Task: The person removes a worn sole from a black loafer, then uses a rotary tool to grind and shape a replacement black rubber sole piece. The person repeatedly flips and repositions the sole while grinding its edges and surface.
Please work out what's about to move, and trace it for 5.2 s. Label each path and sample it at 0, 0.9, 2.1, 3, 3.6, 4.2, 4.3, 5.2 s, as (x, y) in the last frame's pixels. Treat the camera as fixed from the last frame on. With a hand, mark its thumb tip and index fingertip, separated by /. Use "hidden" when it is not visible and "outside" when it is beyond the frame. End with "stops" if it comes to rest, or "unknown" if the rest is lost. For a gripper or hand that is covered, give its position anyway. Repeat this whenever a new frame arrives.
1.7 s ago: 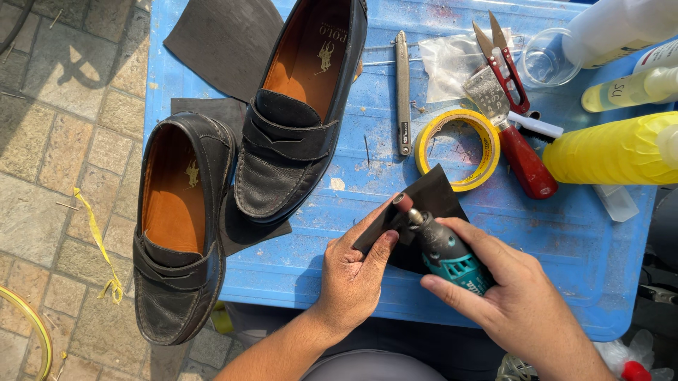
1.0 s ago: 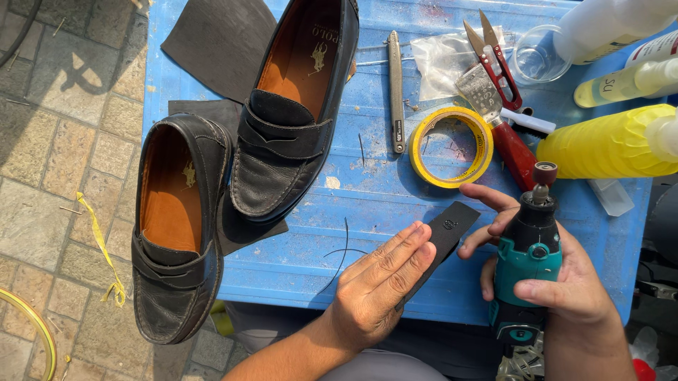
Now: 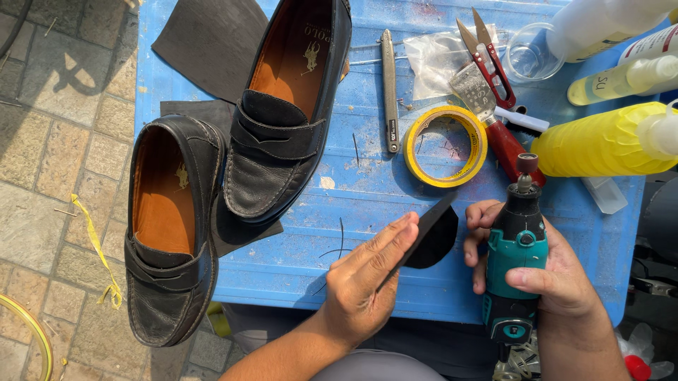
teal and black rotary tool: (516, 259) (512, 252) (514, 254) (498, 260) (465, 265) (464, 253) (458, 247) (431, 266)
black rubber sole piece: (422, 233) (429, 117) stops
black rubber sole piece: (210, 40) (210, 40) (394, 199) (403, 223) (381, 229) (387, 233) stops
left hand: (409, 251)/(415, 223) (320, 20)/outside (379, 227)/(381, 195) (390, 233)/(392, 180) (382, 236)/(368, 190) (378, 237)/(380, 206) (378, 236)/(384, 210) (384, 240)/(389, 207)
right hand: (518, 276)/(487, 220) (511, 268)/(484, 211) (520, 272)/(484, 210) (479, 271)/(480, 214) (444, 290)/(443, 233) (433, 265)/(450, 209) (431, 262)/(448, 205) (407, 283)/(416, 214)

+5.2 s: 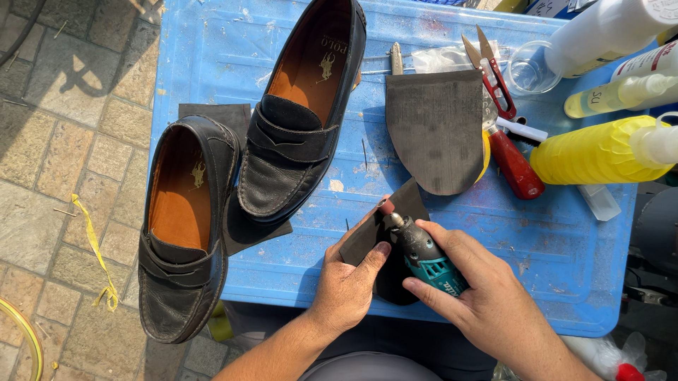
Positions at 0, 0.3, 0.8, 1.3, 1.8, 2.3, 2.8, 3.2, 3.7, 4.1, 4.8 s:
teal and black rotary tool: (433, 271) (434, 271) (427, 282) (442, 267) (443, 259) (438, 264) (426, 281) (426, 283) (434, 279) (442, 272) (457, 253)
black rubber sole piece: (389, 239) (389, 238) (395, 231) (387, 236) (384, 238) (388, 239) (397, 225) (398, 224) (393, 226) (382, 225) (398, 246)
left hand: (387, 245)/(392, 213) (386, 247)/(389, 207) (389, 250)/(391, 208) (383, 248)/(385, 208) (374, 259)/(382, 231) (382, 261)/(391, 243) (371, 272)/(376, 255) (371, 280)/(358, 286) (389, 260)/(396, 238) (380, 231)/(385, 212) (390, 250)/(392, 213)
right hand: (410, 287)/(419, 220) (409, 286)/(422, 221) (402, 302)/(408, 231) (417, 286)/(431, 218) (417, 274)/(433, 209) (413, 281)/(432, 215) (402, 299)/(412, 226) (406, 303)/(413, 230) (410, 296)/(419, 230) (419, 289)/(432, 224) (432, 267)/(451, 209)

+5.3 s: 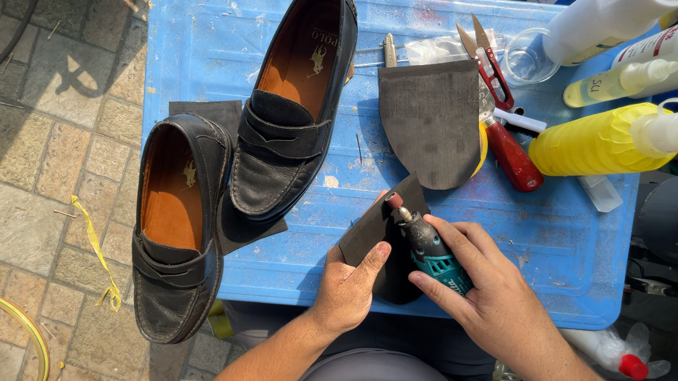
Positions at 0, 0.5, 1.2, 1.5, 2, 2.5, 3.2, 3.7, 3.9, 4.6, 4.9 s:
teal and black rotary tool: (438, 264) (439, 259) (446, 253) (447, 253) (440, 262) (422, 280) (436, 276) (443, 268) (431, 275) stops
black rubber sole piece: (390, 238) (390, 240) (385, 239) (384, 238) (384, 239) (394, 228) (395, 236) (407, 222) (401, 225) (408, 219) (402, 224)
left hand: (384, 246)/(387, 207) (386, 253)/(387, 214) (387, 251)/(382, 206) (385, 254)/(383, 208) (386, 256)/(388, 217) (391, 254)/(392, 213) (376, 253)/(391, 224) (378, 251)/(402, 223) (376, 253)/(393, 234) (366, 247)/(375, 224) (381, 259)/(396, 242)
right hand: (416, 280)/(429, 217) (413, 276)/(429, 213) (421, 267)/(436, 205) (423, 268)/(439, 209) (414, 279)/(428, 215) (401, 301)/(409, 229) (414, 297)/(427, 238) (422, 290)/(439, 228) (409, 296)/(425, 234) (406, 303)/(412, 240) (408, 300)/(412, 236)

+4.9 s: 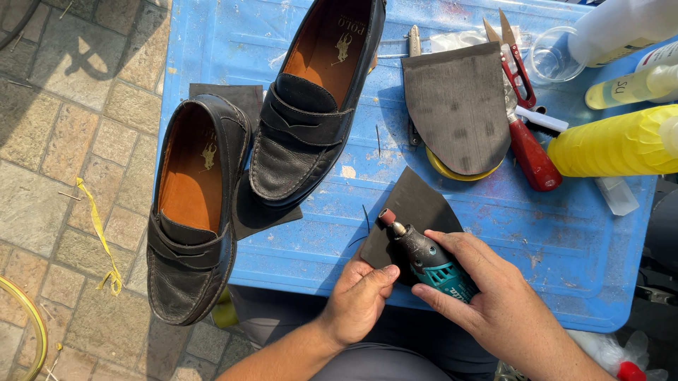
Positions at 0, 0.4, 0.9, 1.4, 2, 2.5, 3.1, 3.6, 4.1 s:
teal and black rotary tool: (439, 272) (451, 268) (448, 267) (430, 277) (432, 279) (453, 272) (462, 258) (472, 255) (476, 248)
black rubber sole piece: (413, 220) (400, 224) (414, 208) (421, 207) (422, 209) (413, 218) (385, 225) (398, 229) (401, 238)
left hand: (390, 255)/(405, 239) (384, 262)/(402, 271) (377, 247)/(392, 259) (380, 248)/(400, 230) (379, 255)/(393, 235) (390, 255)/(389, 216) (367, 252)/(358, 179) (384, 233)/(376, 190) (381, 227)/(389, 195)
right hand: (418, 296)/(424, 233) (429, 290)/(439, 224) (425, 290)/(439, 221) (405, 301)/(408, 231) (409, 305)/(410, 235) (431, 300)/(433, 231) (438, 275)/(448, 216) (453, 267)/(454, 215) (449, 258)/(467, 202)

